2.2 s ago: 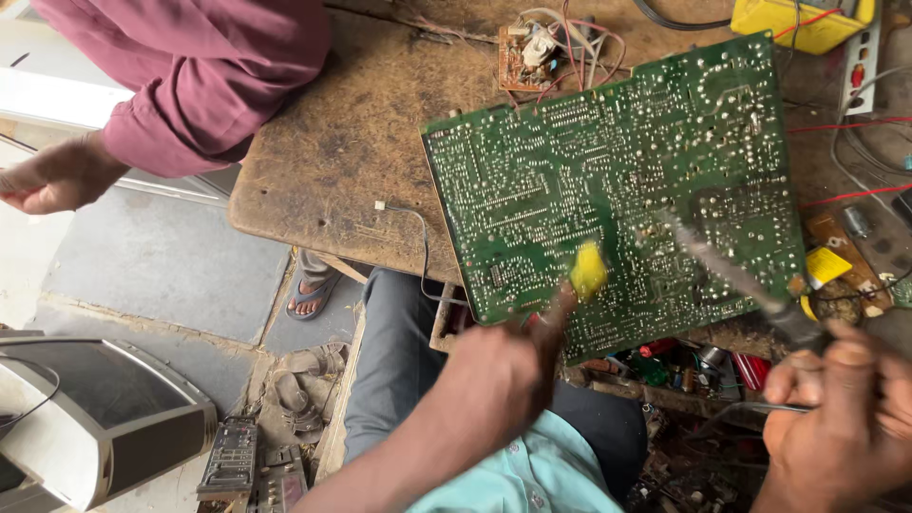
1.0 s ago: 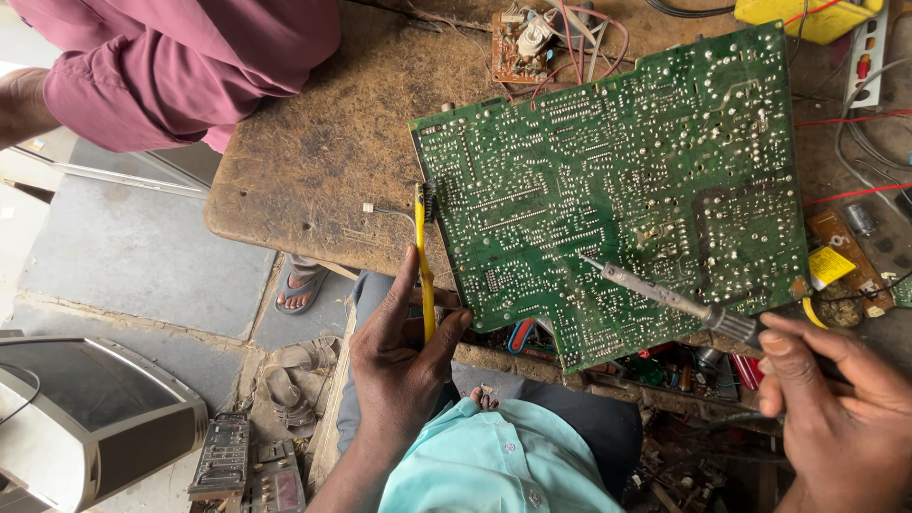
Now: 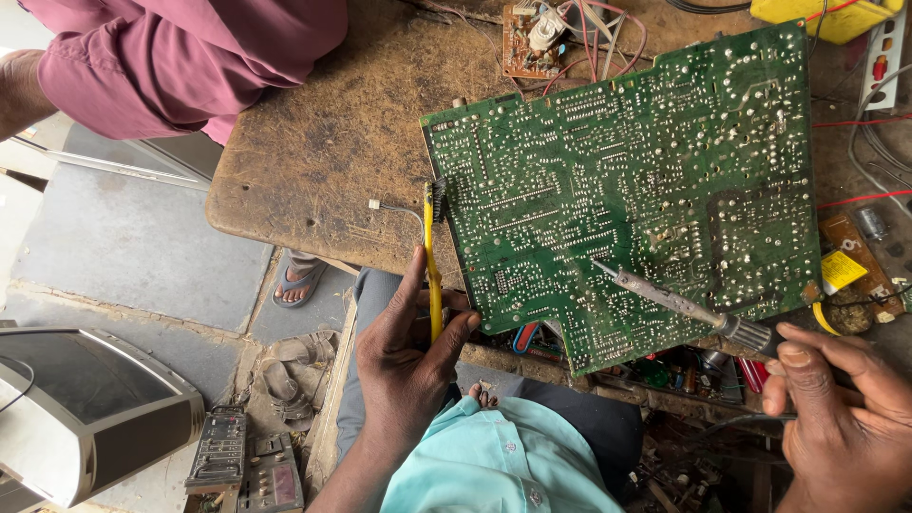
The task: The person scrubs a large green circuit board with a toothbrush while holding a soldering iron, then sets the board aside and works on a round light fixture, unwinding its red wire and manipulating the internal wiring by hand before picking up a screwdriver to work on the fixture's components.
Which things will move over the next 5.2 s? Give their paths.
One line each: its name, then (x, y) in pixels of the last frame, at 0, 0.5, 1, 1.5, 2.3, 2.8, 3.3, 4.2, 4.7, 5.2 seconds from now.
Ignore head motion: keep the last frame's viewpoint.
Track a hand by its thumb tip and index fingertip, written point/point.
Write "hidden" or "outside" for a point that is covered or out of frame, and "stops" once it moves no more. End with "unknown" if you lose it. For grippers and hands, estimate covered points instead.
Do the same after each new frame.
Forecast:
yellow toothbrush: (432, 261) (431, 259) (430, 259) (570, 269) (573, 272) (521, 261) (439, 264) (441, 263) (444, 264) (575, 258)
soldering iron: (727, 326) (735, 302) (727, 299) (715, 297) (739, 312) (757, 323) (712, 325) (715, 317) (720, 306) (708, 306)
left hand: (470, 319)/(422, 247) (468, 319)/(421, 249) (453, 311)/(418, 256) (558, 346)/(556, 278) (542, 378)/(566, 317) (509, 345)/(519, 280) (473, 319)/(428, 248) (474, 318)/(433, 248) (469, 317)/(434, 252) (548, 349)/(560, 269)
right hand: (790, 339)/(790, 334) (801, 318)/(807, 295) (782, 310)/(782, 291) (769, 307)/(768, 300) (868, 353)/(844, 345) (835, 356)/(822, 352) (776, 344)/(766, 338) (776, 337)/(771, 327) (774, 316)/(772, 307) (753, 320)/(751, 311)

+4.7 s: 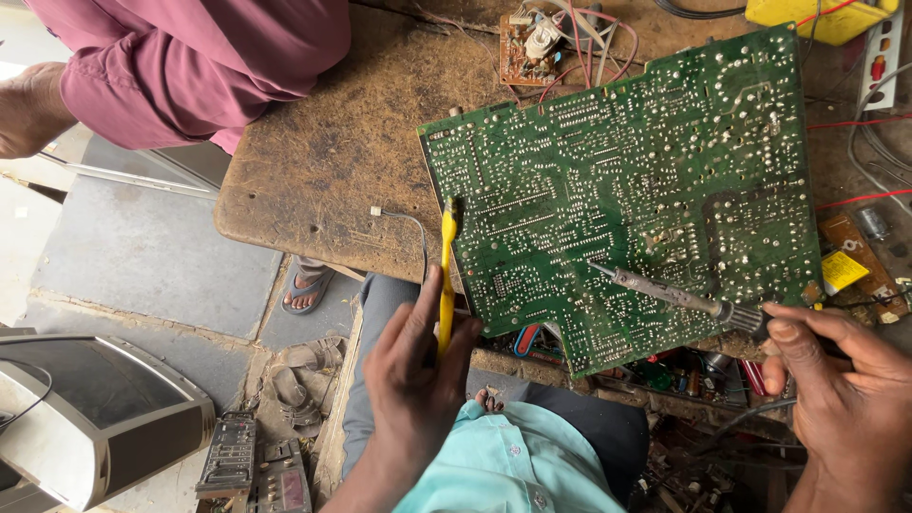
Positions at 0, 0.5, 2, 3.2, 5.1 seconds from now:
yellow toothbrush: (446, 274) (575, 267) (437, 274) (574, 262) (471, 258)
left hand: (472, 326)/(436, 263) (551, 356)/(560, 278) (477, 324)/(426, 260) (562, 343)/(553, 271) (494, 276)/(456, 224)
right hand: (778, 322)/(776, 313) (757, 326)/(756, 317) (777, 348)/(775, 343) (752, 336)/(752, 333) unknown

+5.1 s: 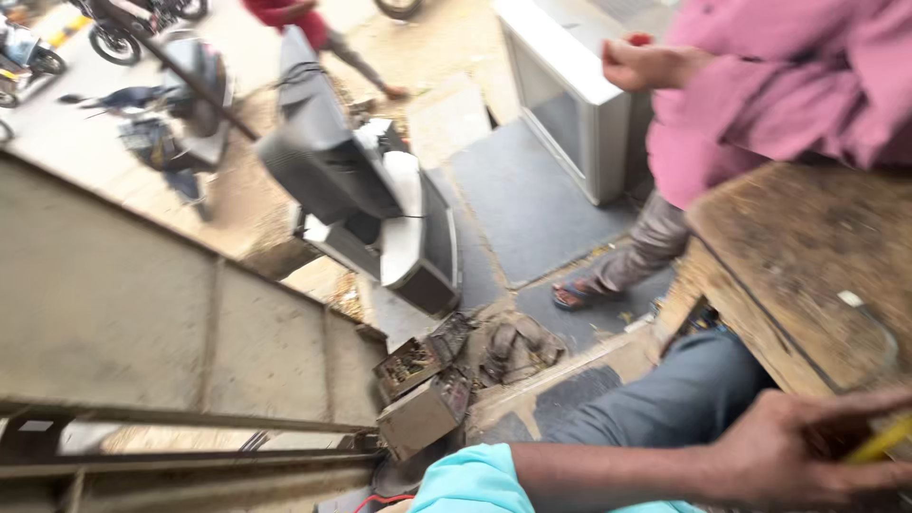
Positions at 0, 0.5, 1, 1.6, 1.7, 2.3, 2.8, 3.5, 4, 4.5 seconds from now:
yellow toothbrush: (884, 439) (875, 393) (840, 402) (822, 404) (821, 405) (817, 405) (817, 405) outside outside outside
left hand: (900, 480)/(897, 398) (869, 469)/(865, 378) (839, 489)/(837, 387) (828, 497)/(820, 384) (828, 498)/(818, 383) (823, 498)/(814, 384) (823, 501)/(814, 385) outside outside outside

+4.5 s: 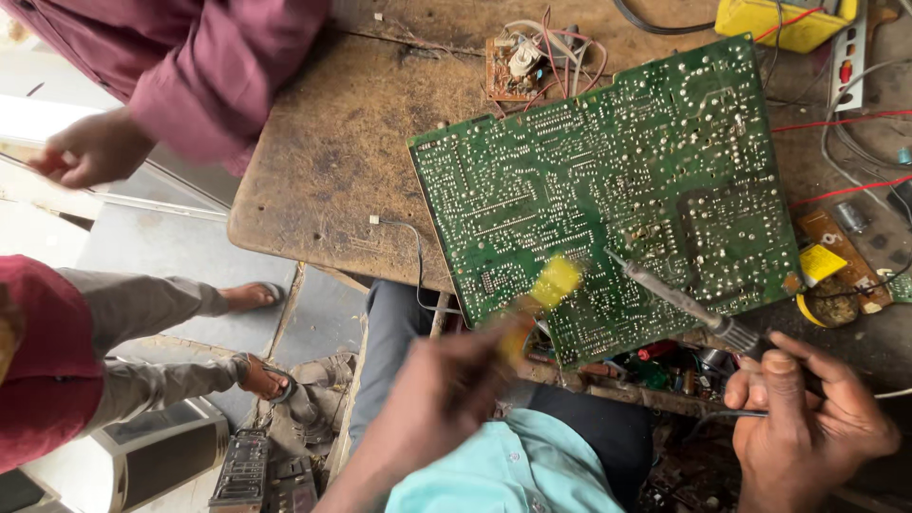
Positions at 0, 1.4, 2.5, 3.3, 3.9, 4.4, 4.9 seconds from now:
large green circuit board: (603, 200) (603, 200) (603, 200) (603, 200) (518, 226) (610, 138) (562, 138)
yellow toothbrush: (533, 306) (570, 269) (327, 286) (447, 237) (475, 217) (442, 137) (390, 139)
soldering iron: (721, 326) (701, 320) outside hidden hidden hidden outside
left hand: (511, 380)/(528, 318) (559, 345)/(559, 272) (376, 312)/(358, 287) (516, 335)/(417, 251) (518, 314)/(449, 226) (476, 226)/(420, 163) (435, 192)/(382, 139)
right hand: (772, 354)/(766, 352) (750, 338)/(746, 334) outside unknown

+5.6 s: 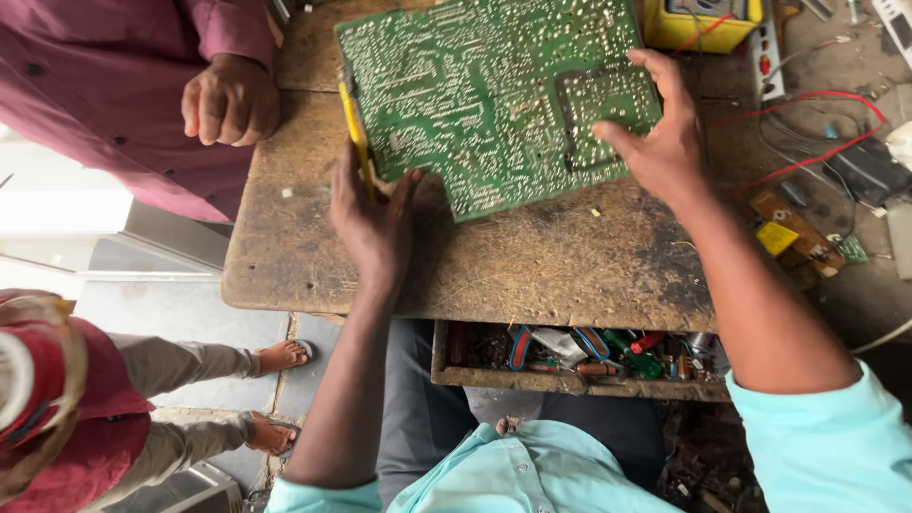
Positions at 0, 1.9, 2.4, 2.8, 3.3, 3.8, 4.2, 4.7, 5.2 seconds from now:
large green circuit board: (502, 94) (499, 72) stops
yellow toothbrush: (356, 135) (420, 227) stops
round white fixture with red wire: (17, 378) (81, 377) (137, 377) (340, 320) (549, 249) (570, 243) (575, 248) (579, 250) (573, 244)
left hand: (418, 168)/(345, 131) (95, 397)/(117, 353) (151, 398)/(151, 377) (338, 346)/(339, 310) (531, 269)/(528, 251) (537, 275)/(542, 265) (542, 291)/(533, 296) (539, 382)/(522, 390) (549, 330)/(525, 201)

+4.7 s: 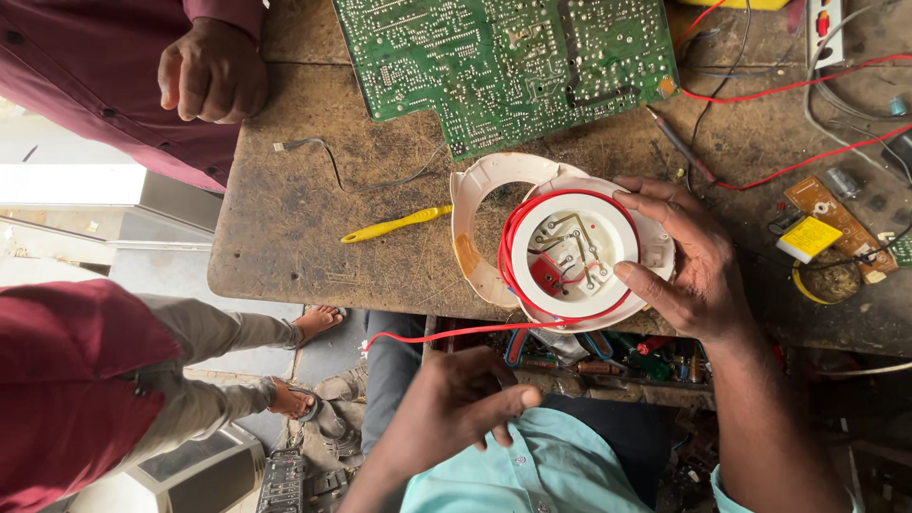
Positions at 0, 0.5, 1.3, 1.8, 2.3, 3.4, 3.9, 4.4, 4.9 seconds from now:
left hand: (527, 388)/(513, 392) (543, 332)/(519, 192) (538, 334)/(524, 206) (533, 333)/(522, 209) (532, 334)/(522, 212) (529, 321)/(520, 215) stops
right hand: (620, 269)/(623, 201) (611, 273)/(630, 203) (621, 282)/(657, 189) (620, 285)/(659, 190) (620, 295)/(662, 202) (610, 311)/(660, 220) stops

